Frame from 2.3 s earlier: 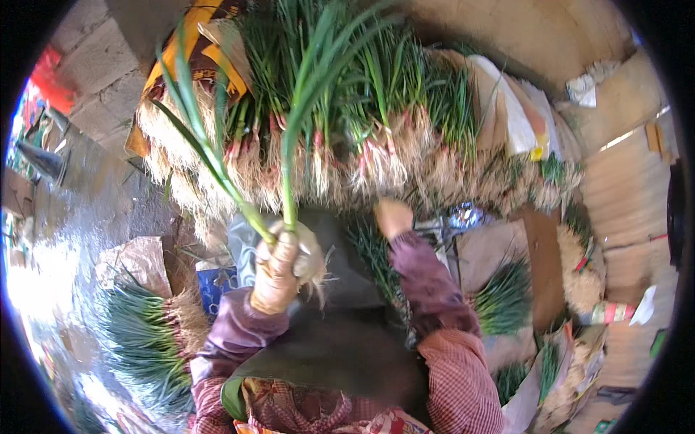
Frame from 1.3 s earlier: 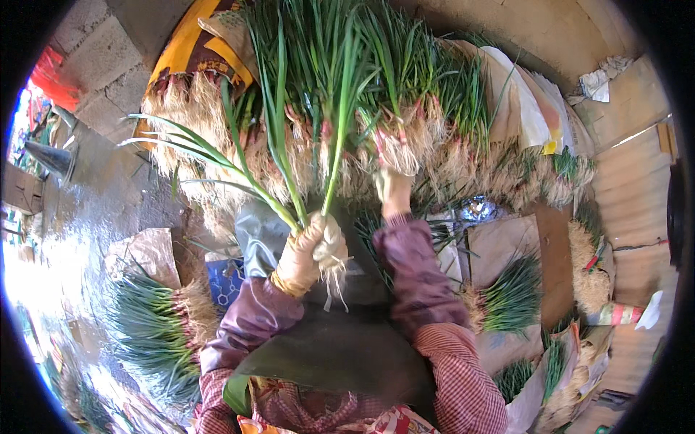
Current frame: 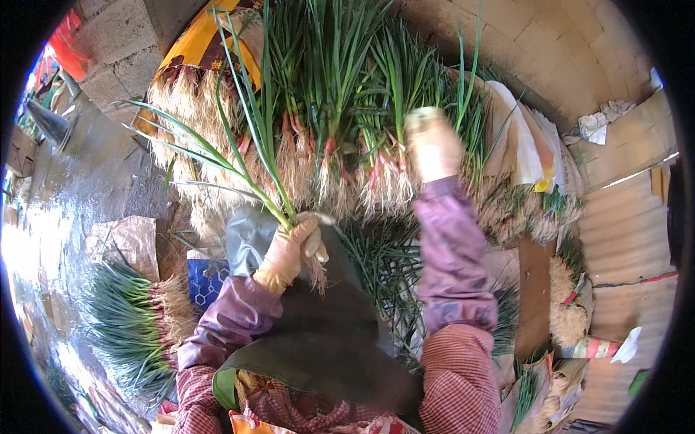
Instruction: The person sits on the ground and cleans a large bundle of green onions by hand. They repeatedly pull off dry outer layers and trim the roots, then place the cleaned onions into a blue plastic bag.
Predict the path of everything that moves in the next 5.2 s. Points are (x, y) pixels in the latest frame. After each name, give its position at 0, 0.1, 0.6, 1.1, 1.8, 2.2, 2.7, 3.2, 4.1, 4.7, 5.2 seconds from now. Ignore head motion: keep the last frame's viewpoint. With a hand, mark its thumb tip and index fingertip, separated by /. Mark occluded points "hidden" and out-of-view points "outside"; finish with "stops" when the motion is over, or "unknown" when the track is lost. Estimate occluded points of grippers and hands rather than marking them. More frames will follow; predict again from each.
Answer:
bunch of green onions: (271, 190) (281, 195) (290, 190) (298, 198) (276, 178) (298, 186) (315, 194) (302, 192) (254, 180) (277, 160) (290, 182)
single green onion: (331, 125) (331, 125) (328, 158) (329, 173) (294, 152) hidden hidden hidden hidden hidden hidden
single green onion: hidden hidden hidden hidden (410, 121) (412, 108) (355, 177) (326, 179) hidden hidden hidden
single green onion: hidden hidden hidden hidden hidden hidden hidden hidden (345, 95) (385, 97) (346, 148)
left hand: (312, 216)/(331, 222) (321, 219)/(336, 225) (322, 210)/(331, 215) (315, 219)/(326, 235) (295, 213)/(312, 223) (335, 232)/(349, 234) (333, 224)/(344, 238) (309, 224)/(327, 233) (302, 216)/(317, 214) (325, 201)/(329, 198) (334, 212)/(337, 227)
right hand: (414, 113)/(423, 119) (349, 125)/(363, 131) (321, 192)/(332, 198) (350, 176)/(348, 182) (356, 242)/(360, 244) (402, 121)/(410, 130) (365, 180)/(363, 190) (320, 195)/(308, 204) (344, 123)/(349, 128) (394, 137)/(392, 138) (357, 170)/(353, 159)

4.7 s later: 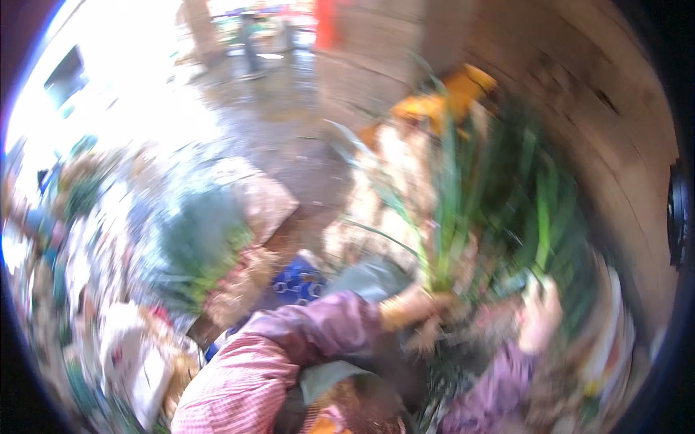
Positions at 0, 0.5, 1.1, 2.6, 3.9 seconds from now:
bunch of green onions: (443, 244) (445, 267) (430, 264) (425, 262) (443, 289)
single green onion: (542, 244) (491, 267) (475, 266) hidden hidden
slender green onion: hidden hidden hidden (471, 273) (471, 304)
left hand: (456, 297)/(459, 297) (460, 310)/(452, 322) (449, 310)/(442, 323) (428, 304)/(432, 309) (427, 339)/(433, 341)
right hand: (531, 280)/(528, 279) (489, 289)/(489, 278) (464, 289)/(468, 284) (454, 293)/(442, 293) (505, 320)/(505, 323)

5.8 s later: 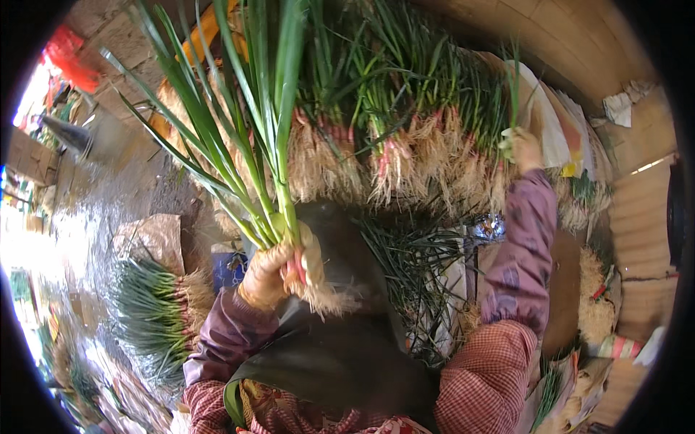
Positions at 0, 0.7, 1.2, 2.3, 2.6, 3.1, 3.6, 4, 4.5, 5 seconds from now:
bunch of green onions: (255, 179) (232, 188) (214, 190) (250, 189) (252, 189) (239, 186) (257, 191) (254, 196) (257, 197) (246, 195)
small clump of green onions: hidden (376, 87) (375, 115) hidden hidden hidden hidden hidden hidden hidden
slender green onion: hidden hidden hidden hidden hidden hidden (334, 130) (317, 158) (312, 166) (307, 148)
left hand: (286, 249)/(304, 240) (262, 247)/(280, 235) (239, 258)/(259, 246) (281, 237)/(297, 230) (283, 236)/(298, 230) (263, 241)/(279, 237) (295, 232)/(309, 223) (285, 222)/(300, 221) (293, 227)/(302, 235) (287, 228)/(299, 225)
right hand: (507, 133)/(505, 133) (364, 58)/(368, 60) (418, 86)/(422, 86) (369, 123)/(382, 126) (418, 59)/(410, 65) (415, 258)/(422, 256) (335, 136)/(334, 137) (321, 171)/(322, 172) (319, 202)/(320, 198) (354, 132)/(371, 134)

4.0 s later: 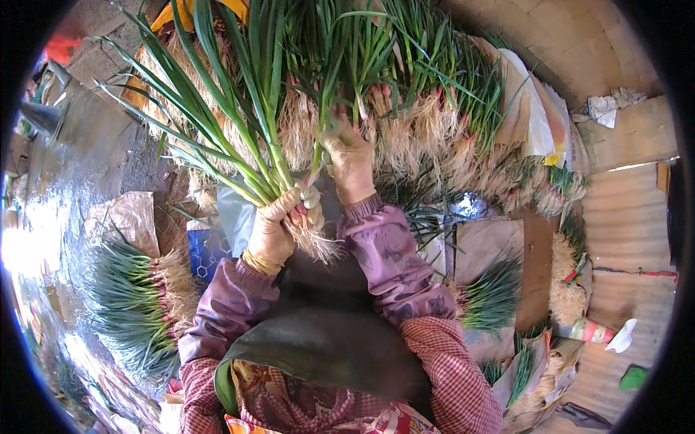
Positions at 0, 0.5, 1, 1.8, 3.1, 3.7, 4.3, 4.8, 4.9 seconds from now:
bunch of green onions: (255, 163) (260, 164) (247, 161) (256, 162) (245, 156) (251, 162) (232, 166) (244, 164) (239, 162)
slender green onion: (323, 125) (318, 133) (319, 113) (318, 143) (296, 133) (305, 133) (289, 140) (302, 139) (297, 138)
left hand: (291, 192)/(305, 191) (300, 198)/(307, 206) (294, 198)/(306, 196) (299, 195)/(312, 193) (298, 199)/(307, 190) (298, 187)/(306, 192) (272, 196)/(277, 207) (281, 200)/(289, 206) (279, 202)/(286, 208)
right hand: (322, 139)/(321, 140) (320, 171)/(321, 167) (356, 102)/(372, 104) (359, 199)/(367, 207) (349, 112)/(355, 103) (329, 154)/(334, 159) (323, 138)/(320, 143) (338, 185)/(329, 175) (321, 187)/(315, 179)

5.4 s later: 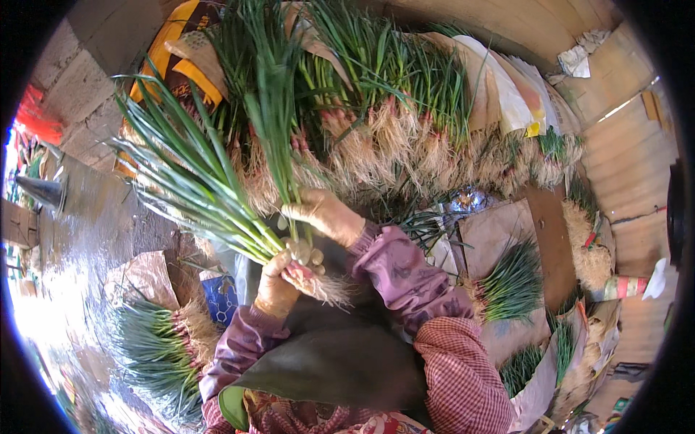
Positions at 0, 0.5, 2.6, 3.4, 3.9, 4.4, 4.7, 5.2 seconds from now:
bunch of green onions: (233, 217) (211, 201) (221, 217) (216, 212) (235, 208) (197, 217) (216, 215) (245, 205)
slender green onion: (282, 174) (451, 73) hidden hidden hidden hidden hidden hidden
thin green onion: hidden hidden hidden (343, 130) (294, 166) (436, 64) hidden hidden
slender green onion: hidden hidden hidden hidden hidden hidden (287, 104) (291, 164)
left hand: (284, 256)/(294, 257) (268, 236)/(278, 229) (259, 251)/(270, 260) (266, 245)/(275, 237) (286, 241)/(293, 242) (245, 264)/(257, 264) (263, 251)/(268, 247) (295, 231)/(300, 230)
right hand: (291, 204)/(284, 206) (441, 76)/(449, 77) (320, 177)/(331, 184) (339, 150)/(336, 158) (343, 210)/(352, 220) (428, 75)/(427, 78) (298, 126)/(311, 125) (305, 191)/(308, 190)

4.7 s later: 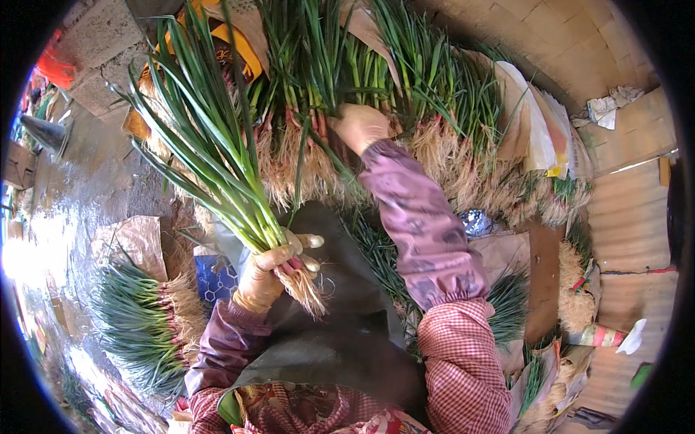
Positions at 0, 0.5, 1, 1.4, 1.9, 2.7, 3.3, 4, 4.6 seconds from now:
bunch of green onions: (237, 201) (270, 195) (254, 193) (256, 195) (231, 191) (243, 201) (267, 196) (243, 199) (233, 199)
slender green onion: (329, 92) (324, 158) (313, 165) (314, 166) (475, 90) hidden hidden hidden hidden
single green onion: hidden hidden hidden hidden hidden (328, 104) (318, 157) (283, 176) (264, 188)
left hand: (285, 250)/(290, 246) (321, 233)/(327, 233) (293, 242)/(297, 247) (293, 248)/(296, 250) (284, 250)/(296, 247) (298, 248)/(305, 252) (321, 234)/(325, 233) (284, 240)/(296, 234) (257, 259)/(289, 219)
right hand: (336, 118)/(349, 119) (334, 190)/(336, 189) (307, 184)/(313, 191) (373, 244)/(371, 237) (468, 102)/(468, 103) (355, 133)/(367, 131) (328, 205)/(336, 204) (289, 194)/(289, 200) (332, 143)/(342, 138)

